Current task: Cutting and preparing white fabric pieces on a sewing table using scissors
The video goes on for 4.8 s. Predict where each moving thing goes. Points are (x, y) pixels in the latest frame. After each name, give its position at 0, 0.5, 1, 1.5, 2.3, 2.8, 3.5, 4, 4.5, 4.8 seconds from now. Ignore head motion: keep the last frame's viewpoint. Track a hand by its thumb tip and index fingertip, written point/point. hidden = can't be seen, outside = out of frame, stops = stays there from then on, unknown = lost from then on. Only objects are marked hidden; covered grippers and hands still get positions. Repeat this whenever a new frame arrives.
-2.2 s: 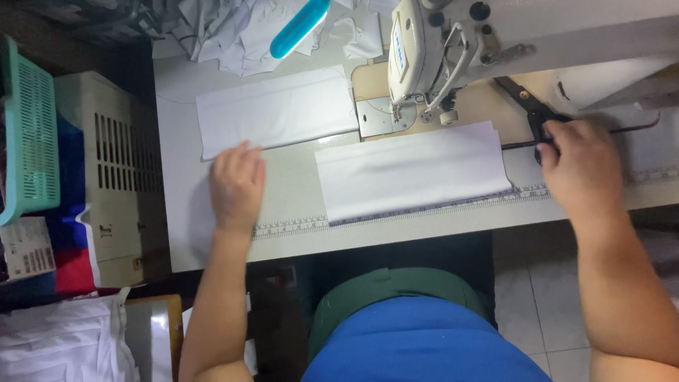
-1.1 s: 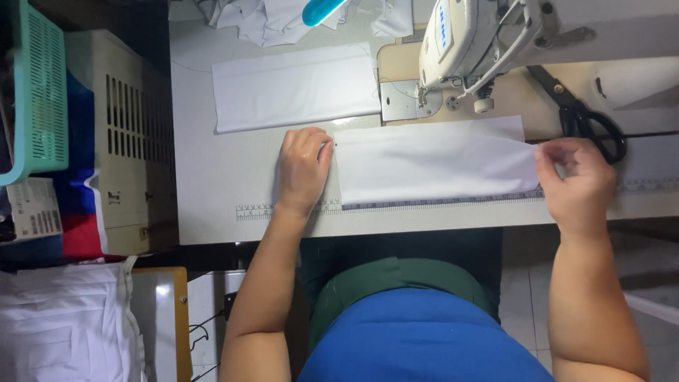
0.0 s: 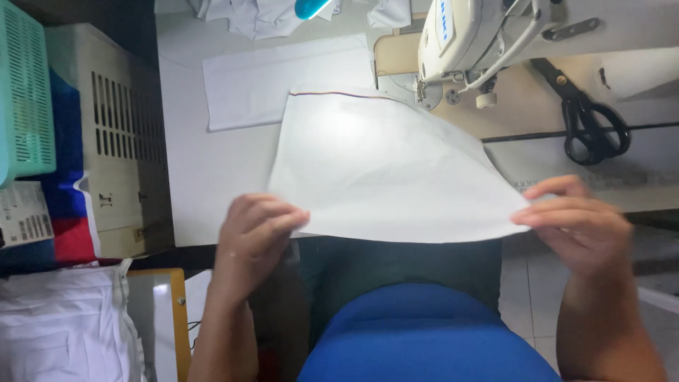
white fabric piece with striped trim: (382, 170) (377, 173) (367, 178) (367, 178) (367, 178) (367, 178) (367, 178) (367, 178) (367, 178) (414, 181)
white fabric piece with striped trim: (271, 76) (271, 76) (284, 81) (262, 81) (192, 117) (396, 255) (381, 180) (440, 246) (560, 272) (551, 272)
left hand: (297, 222)/(305, 218) (299, 191)/(297, 172) (196, 69)/(201, 66) (179, 61)/(177, 59) (58, 131)/(64, 128) (232, 246)/(234, 250) (300, 261)/(312, 256) (325, 298)/(335, 297) (391, 160)/(396, 151) (394, 133)/(392, 137)
right hand: (532, 228)/(526, 222) (456, 216)/(451, 200) (421, 186)/(414, 178) (420, 179)/(413, 174) (344, 83)/(331, 78) (553, 238)/(528, 226) (473, 232)/(462, 225) (591, 286)/(568, 262) (657, 304)/(640, 306) (665, 290)/(627, 292)

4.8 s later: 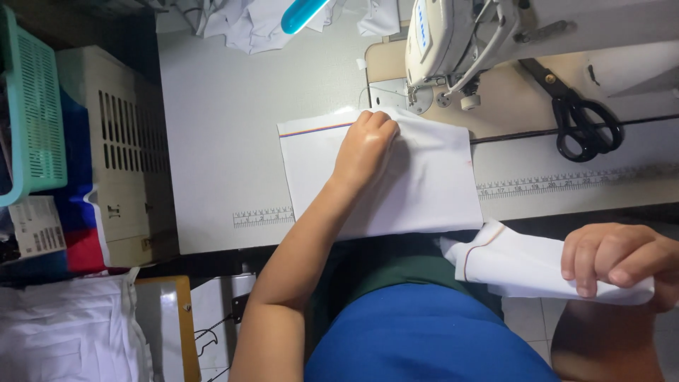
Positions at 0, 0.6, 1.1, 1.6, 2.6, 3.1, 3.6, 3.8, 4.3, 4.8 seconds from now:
white fabric piece with striped trim: (403, 180) (403, 177) (405, 169) (405, 169) (405, 169) hidden hidden hidden (274, 166) (257, 123)
white fabric piece with striped trim: (536, 265) (541, 254) (545, 253) (493, 240) (352, 211) (360, 188) (359, 191) (358, 193) (278, 145) hidden
left hand: (386, 135)/(385, 139) (379, 125)/(375, 127) (334, 69)/(338, 65) (478, 264)/(488, 215) (293, 211)/(292, 204) (291, 167)/(289, 156) (273, 165)/(267, 149) (272, 167)/(270, 162) (135, 135)/(119, 130) (203, 200)/(202, 194)
right hand: (649, 279)/(613, 283) (620, 267)/(596, 268) (626, 267)/(601, 267) (480, 229)/(478, 220) (406, 188)/(406, 187) (416, 138)/(418, 130) (419, 142)/(428, 136) (419, 144)/(425, 141) (401, 82)/(421, 78) (359, 145)/(355, 151)

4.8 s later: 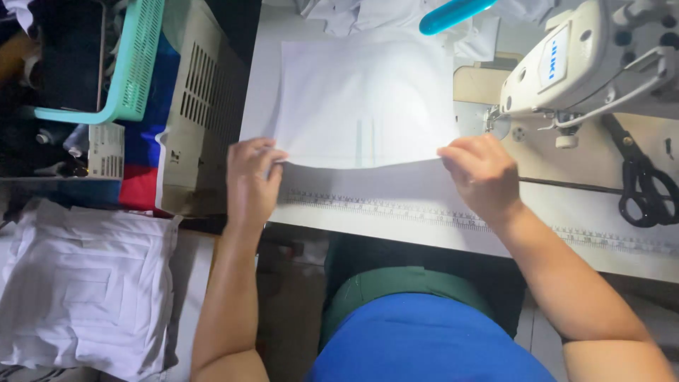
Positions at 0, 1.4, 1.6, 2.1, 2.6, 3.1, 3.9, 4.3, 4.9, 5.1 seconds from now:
black tailor scissors: hidden (636, 175) (648, 214) (502, 271) (471, 247) (487, 261) (456, 217) (455, 216) (449, 206) (450, 195)
white fabric piece with striped trim: (363, 104) (355, 124) (355, 124) (358, 122) (358, 123) (361, 126) (362, 133) (359, 135) (351, 138) (350, 138)
left hand: (280, 164)/(283, 158) (395, 146)/(388, 104) (404, 193)/(397, 184) (418, 198)/(413, 196) (415, 202)/(410, 192) (410, 201)/(405, 197) (402, 210)/(390, 189) (348, 176)/(304, 145) (340, 179)/(294, 144) (340, 179)/(294, 144)
right hand: (447, 150)/(442, 155) (630, 205)/(638, 201) (657, 265)/(667, 242) (544, 320)/(500, 304) (496, 279)/(468, 280) (523, 300)/(486, 296) (464, 245)/(450, 255) (460, 244)/(455, 255) (461, 233)/(451, 245) (460, 219)/(450, 232)

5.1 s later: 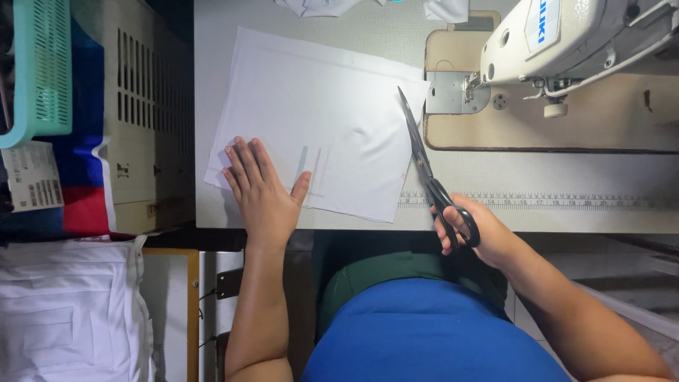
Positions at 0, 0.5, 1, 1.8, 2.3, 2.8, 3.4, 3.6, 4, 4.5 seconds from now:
black tailor scissors: (430, 178) (428, 172) (431, 187) (418, 168) (420, 170) (416, 182) (401, 158) (404, 159) (412, 180) (395, 165)
white fabric piece with striped trim: (316, 125) (314, 125) (309, 123) (297, 120) (292, 123) (287, 121) (283, 121) (283, 119) (279, 122) (277, 122)
left hand: (311, 174)/(254, 141) (311, 175)/(254, 141) (297, 172)/(245, 133) (284, 166)/(237, 119) (275, 166)/(233, 113) (305, 163)/(252, 124) (317, 164)/(259, 129) (311, 164)/(255, 128) (303, 172)/(256, 124) (301, 172)/(255, 121)
right hand: (443, 202)/(434, 215) (440, 195)/(434, 209) (442, 216)/(445, 226) (429, 192)/(431, 205) (433, 203)/(438, 210) (428, 214)/(432, 219) (412, 191)/(418, 194) (416, 193)/(423, 196) (423, 215)/(428, 216) (407, 196)/(413, 200)

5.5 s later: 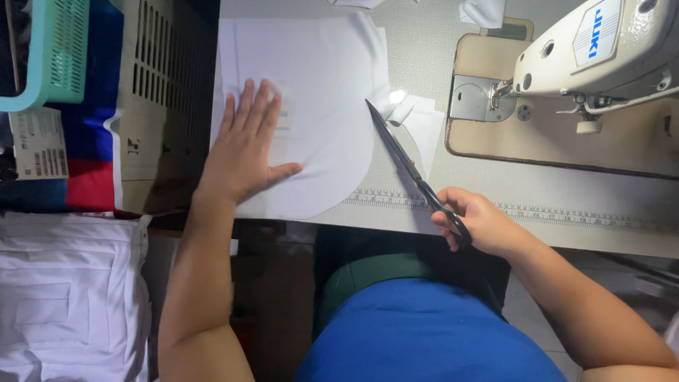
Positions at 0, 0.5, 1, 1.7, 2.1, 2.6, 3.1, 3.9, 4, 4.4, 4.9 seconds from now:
black tailor scissors: (420, 183) (410, 170) (403, 158) (420, 186) (400, 161) (412, 173) (406, 179) (414, 178) (419, 187) (414, 179) (414, 172)
left hand: (304, 173)/(279, 96) (346, 164)/(305, 121) (346, 164)/(306, 122) (332, 183)/(310, 129) (331, 184)/(309, 130) (316, 189)/(305, 131) (332, 162)/(302, 120) (339, 169)/(314, 125) (341, 176)/(318, 129) (340, 186)/(322, 136) (338, 186)/(321, 137)
right hand: (428, 217)/(432, 217) (416, 201)/(420, 207) (408, 190)/(416, 197) (429, 219)/(433, 223) (410, 195)/(415, 199) (421, 211)/(428, 212) (414, 214)/(419, 217) (421, 213)/(427, 216) (427, 223)/(432, 224) (422, 216)/(425, 217) (424, 208)/(429, 210)

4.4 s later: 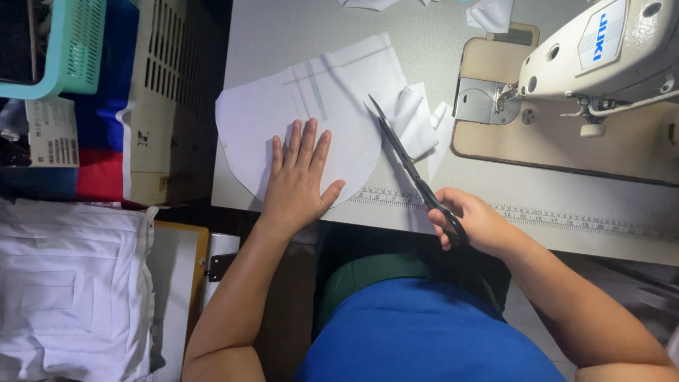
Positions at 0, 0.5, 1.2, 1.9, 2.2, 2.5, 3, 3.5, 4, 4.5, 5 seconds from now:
black tailor scissors: (417, 178) (418, 171) (456, 204) (457, 227) (455, 229) (438, 214) (423, 194) (421, 191) (419, 199) (415, 195) (424, 195)
white fabric piece with striped trim: (308, 121) (308, 124) (306, 145) (289, 138) (291, 138) (291, 137) (331, 161) (304, 152) stops
left hand: (344, 182)/(328, 133) (342, 183)/(327, 133) (328, 208)/(334, 157) (369, 93)/(372, 92) (394, 95)/(393, 97) (412, 96)/(406, 98) (343, 106)/(344, 80) (282, 160)/(251, 132) (289, 166)/(248, 139) (287, 169)/(246, 146) (280, 165)/(239, 136)
right hand: (424, 214)/(427, 216) (427, 206)/(431, 209) (471, 245)/(480, 248) (481, 270)/(480, 266) (473, 269)/(475, 265) (452, 248)/(451, 244) (437, 230)/(444, 228) (432, 229)/(437, 225) (422, 228)/(425, 231) (418, 227)/(421, 230) (429, 231)/(435, 231)

